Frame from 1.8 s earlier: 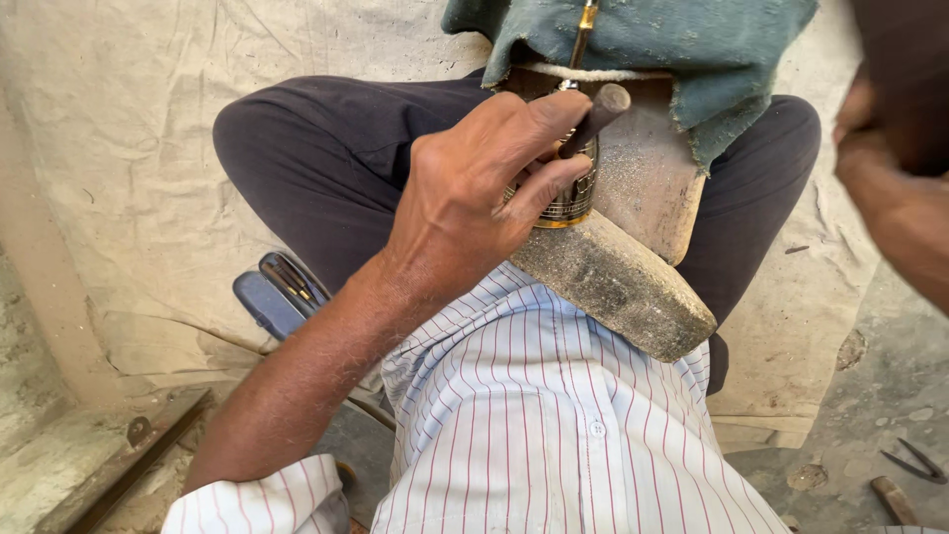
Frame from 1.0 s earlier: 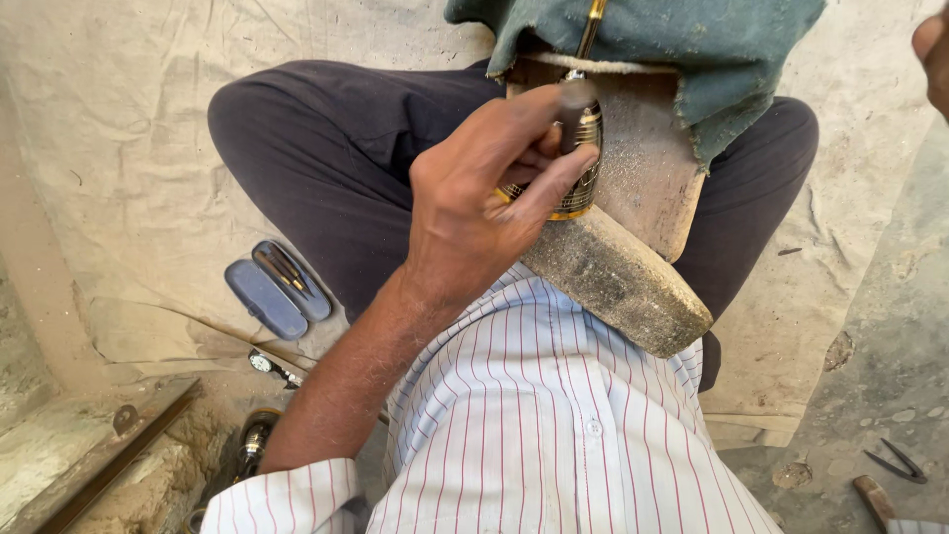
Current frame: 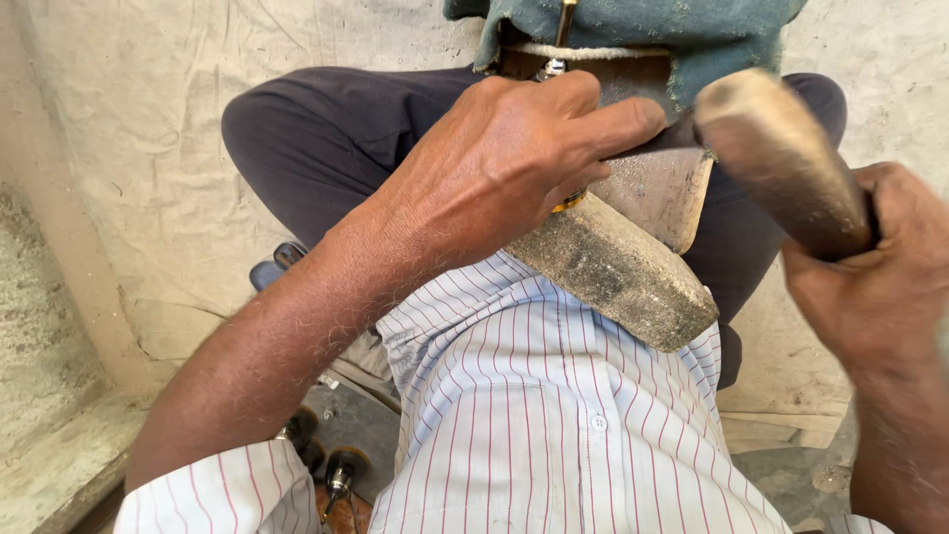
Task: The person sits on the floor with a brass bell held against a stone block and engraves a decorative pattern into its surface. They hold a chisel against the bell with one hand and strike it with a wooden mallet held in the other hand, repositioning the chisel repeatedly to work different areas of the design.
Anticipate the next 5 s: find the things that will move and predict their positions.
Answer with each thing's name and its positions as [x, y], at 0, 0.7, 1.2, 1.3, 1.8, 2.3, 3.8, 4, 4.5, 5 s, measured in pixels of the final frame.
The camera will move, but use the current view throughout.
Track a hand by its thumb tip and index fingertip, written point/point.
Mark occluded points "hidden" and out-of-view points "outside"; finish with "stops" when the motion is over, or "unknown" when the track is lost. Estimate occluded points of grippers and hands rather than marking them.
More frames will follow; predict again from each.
metal chisel: [660, 139] [654, 221] [617, 147] [606, 114] [599, 123] [520, 135] [665, 168] [664, 177] [598, 129] [571, 133]
wooden mallet stick: [783, 163] [815, 258] [868, 257] [877, 231] [933, 127] [931, 22] [864, 182] [801, 190] [924, 180] [906, 250]
left hand: [603, 172]/[644, 120] [603, 196]/[650, 188] [602, 182]/[635, 116] [594, 171]/[607, 102] [583, 167]/[584, 109] [554, 162]/[525, 116] [611, 194]/[639, 156] [604, 191]/[643, 151] [587, 171]/[583, 123] [581, 165]/[562, 116]
right hand: [799, 220]/[830, 216] [786, 228]/[814, 227] [806, 218]/[853, 232] [799, 219]/[837, 228] [844, 147]/[847, 123] [849, 121]/[854, 92] [780, 239]/[813, 218] [785, 236]/[816, 228] [834, 208]/[858, 183] [852, 207]/[868, 180]

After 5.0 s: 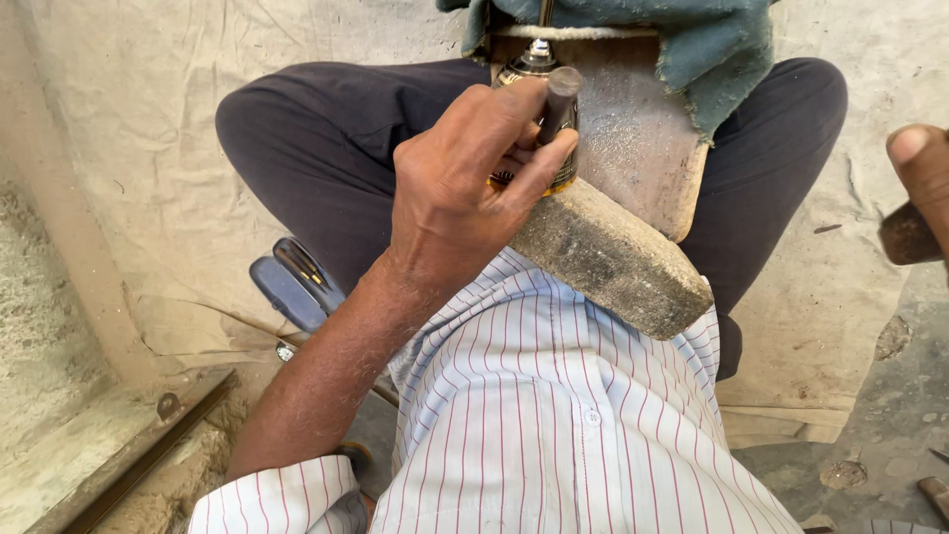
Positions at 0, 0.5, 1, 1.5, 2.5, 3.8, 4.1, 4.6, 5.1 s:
metal chisel: [556, 107] [514, 49] [600, 59] [595, 20] [614, 119] [563, 70] [611, 121] [524, 130] [637, 88]
wooden mallet stick: [910, 234] [860, 204] [946, 220] [934, 232] [903, 260] outside [786, 156] [622, 52] [878, 136]
engraved black and brass bell: [537, 126] [537, 126] [537, 126] [537, 126] [537, 126] [537, 126] [537, 126] [523, 104] hidden
left hand: [567, 141]/[546, 89] [534, 112]/[509, 45] [574, 115]/[572, 28] [584, 92]/outside [575, 156]/[624, 87] [559, 127]/[542, 53] [563, 156]/[580, 83] [515, 161]/[514, 111] [595, 142]/[634, 58]
right hand: [853, 191]/[869, 163] [819, 180]/[853, 121] [876, 196]/[895, 205] [872, 197]/[899, 204] [784, 260]/[836, 238] [856, 158]/[903, 146] [780, 245]/[832, 230] [630, 175]/[610, 127] [761, 200]/[810, 161]

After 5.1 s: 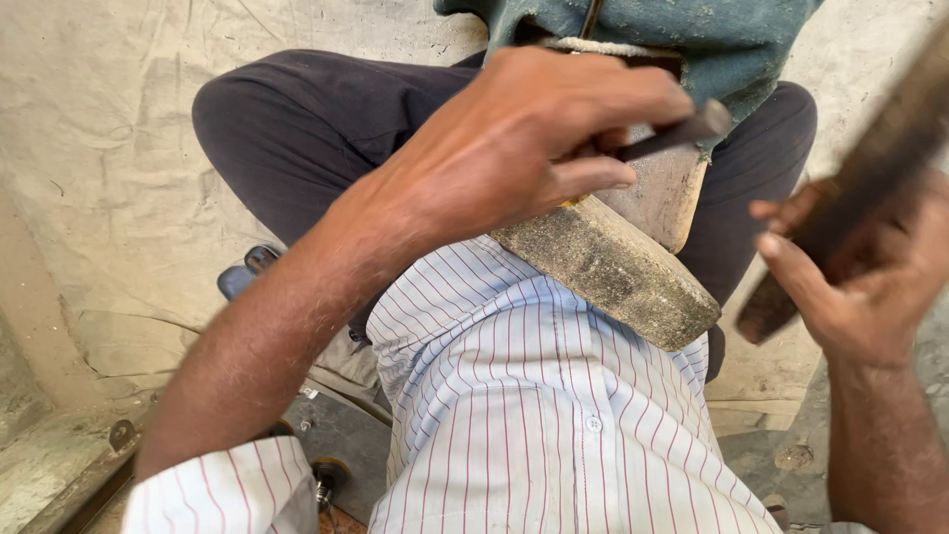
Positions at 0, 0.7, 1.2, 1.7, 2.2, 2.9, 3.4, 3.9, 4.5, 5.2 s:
metal chisel: [670, 136] [675, 220] [680, 182] [546, 109] [526, 130] [645, 117] [674, 186] [659, 229] [682, 156] [686, 192]
wooden mallet stick: [857, 181] [735, 260] [808, 225] [887, 244] [885, 37] [909, 124] [843, 222] [727, 248] [803, 209] [751, 228]
left hand: [625, 180]/[671, 111] [660, 194]/[676, 192] [633, 166]/[676, 153] [577, 151]/[557, 87] [568, 151]/[539, 115] [616, 164]/[634, 100] [624, 166]/[672, 154] [637, 194]/[648, 198] [621, 174]/[690, 132] [656, 154]/[709, 166]
right hand: [756, 229]/[797, 197] [717, 252]/[768, 259] [752, 250]/[782, 246] [839, 213]/[878, 188] [840, 138]/[868, 123] [812, 214]/[837, 220] [731, 228]/[759, 233] [711, 231]/[752, 233] [721, 239]/[747, 244] [708, 252]/[737, 253]

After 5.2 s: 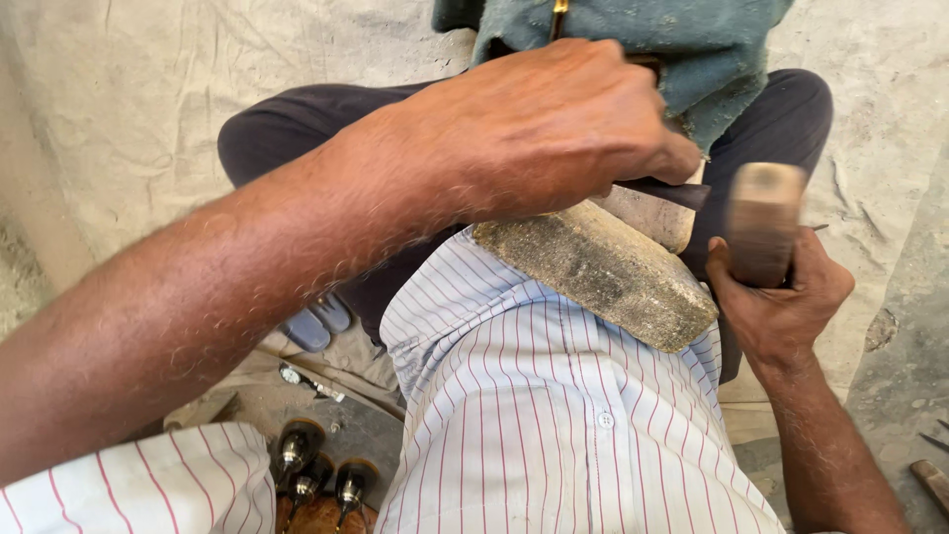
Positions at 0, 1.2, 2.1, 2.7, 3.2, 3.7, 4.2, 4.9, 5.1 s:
metal chisel: [664, 191] [553, 83] [567, 103] [657, 139] [671, 145] [665, 151] [649, 112] [566, 44] [507, 83]
wooden mallet stick: [764, 223] [900, 255] [775, 62] [887, 217] [864, 291] [868, 244] [875, 224] outside outside
left hand: [632, 156]/[687, 165] [571, 131]/[551, 64] [581, 138]/[559, 73] [602, 173]/[645, 122] [609, 175]/[666, 130] [604, 154]/[668, 120] [598, 149]/[647, 85] [574, 114]/[560, 28] [555, 105]/[516, 56]
right hand: [719, 248]/[750, 249] [861, 194]/[888, 190] [836, 73]/[878, 59] [786, 229]/[817, 220] [762, 246]/[802, 243] [749, 236]/[768, 244] [781, 201]/[809, 195] [860, 105]/[897, 83] [861, 67]/[900, 40]

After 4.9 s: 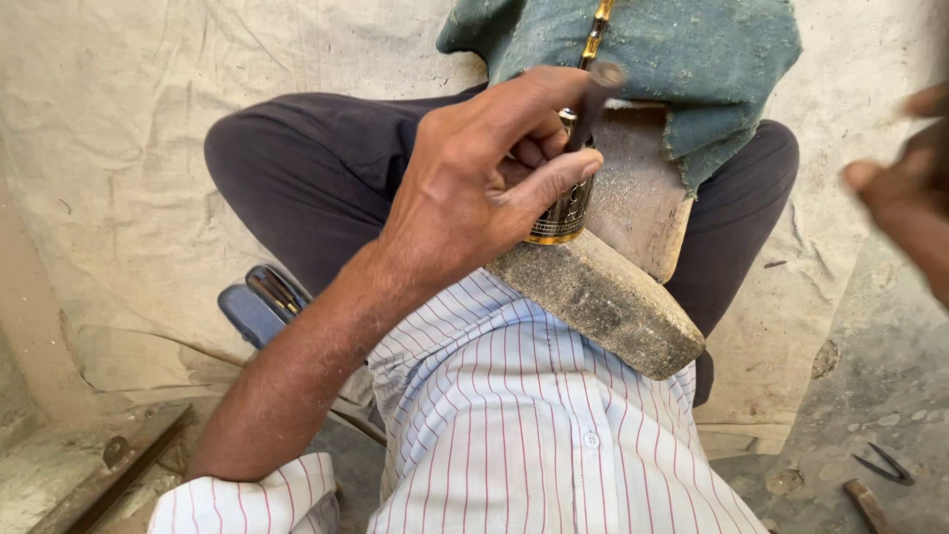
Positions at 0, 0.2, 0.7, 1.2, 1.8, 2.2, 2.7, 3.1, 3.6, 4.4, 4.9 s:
metal chisel: [592, 107] [528, 133] [536, 142] [632, 129] [672, 137] [666, 145] [646, 118] [565, 79] [536, 85] [654, 131] [668, 127]
wooden mallet stick: [931, 148] [897, 54] [704, 63] [782, 142] [845, 284] [858, 215] [879, 297] [904, 45] [907, 24] [788, 154] [864, 289]
left hand: [592, 170]/[590, 93] [572, 158]/[540, 110] [574, 161]/[542, 134] [614, 177]/[619, 114] [628, 192]/[682, 124] [618, 181]/[692, 113] [612, 169]/[656, 91] [582, 127]/[566, 65] [572, 128]/[538, 79] [621, 172]/[651, 106] [629, 172]/[682, 95]
right hand: [823, 168]/[854, 152] [825, 135]/[858, 115] [817, 114]/[848, 86] [813, 203]/[825, 188] [761, 266]/[787, 266] [757, 285]/[816, 231] [834, 247]/[856, 250] [825, 133]/[857, 127] [805, 89]/[836, 92] [809, 260]/[822, 253] [817, 271]/[857, 246]

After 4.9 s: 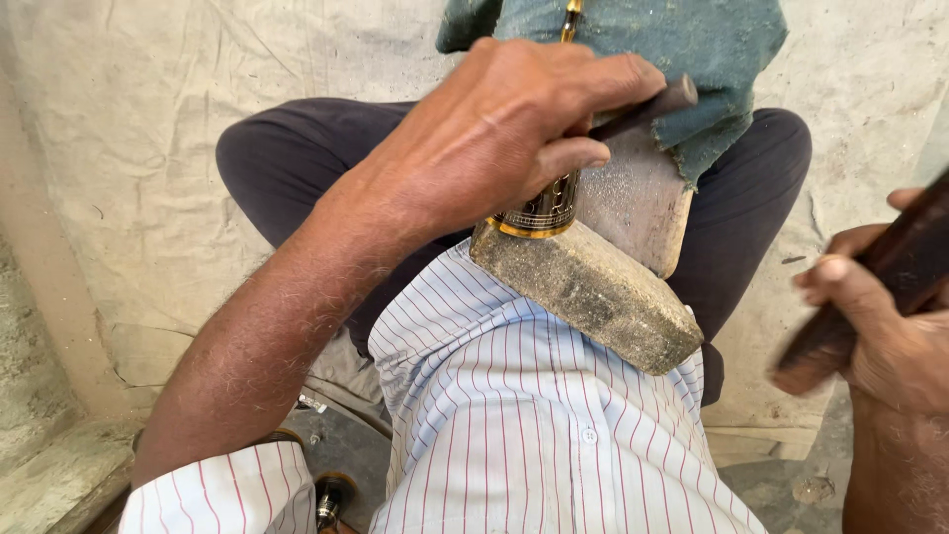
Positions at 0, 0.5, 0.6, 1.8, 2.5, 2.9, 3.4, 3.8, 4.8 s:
metal chisel: [645, 111] [649, 126] [645, 123] [601, 93] [657, 138] [659, 183] [528, 103] [492, 207] [590, 162]
wooden mallet stick: [878, 279] [869, 168] [791, 149] [779, 73] [868, 195] [837, 272] [825, 178] [593, 117] [768, 139]
left hand: [609, 159]/[655, 78] [606, 167]/[652, 96] [607, 166]/[648, 98] [596, 143]/[585, 79] [613, 174]/[656, 111] [607, 199]/[651, 163] [533, 150]/[558, 93] [490, 216]/[487, 183] [575, 215]/[583, 147]
right hand: [826, 261]/[869, 233] [765, 261]/[798, 240] [782, 254]/[821, 232] [811, 121]/[845, 127] [750, 264]/[779, 251] [729, 264]/[752, 265] [698, 246]/[722, 243] [622, 232]/[610, 185] [679, 234]/[711, 218]

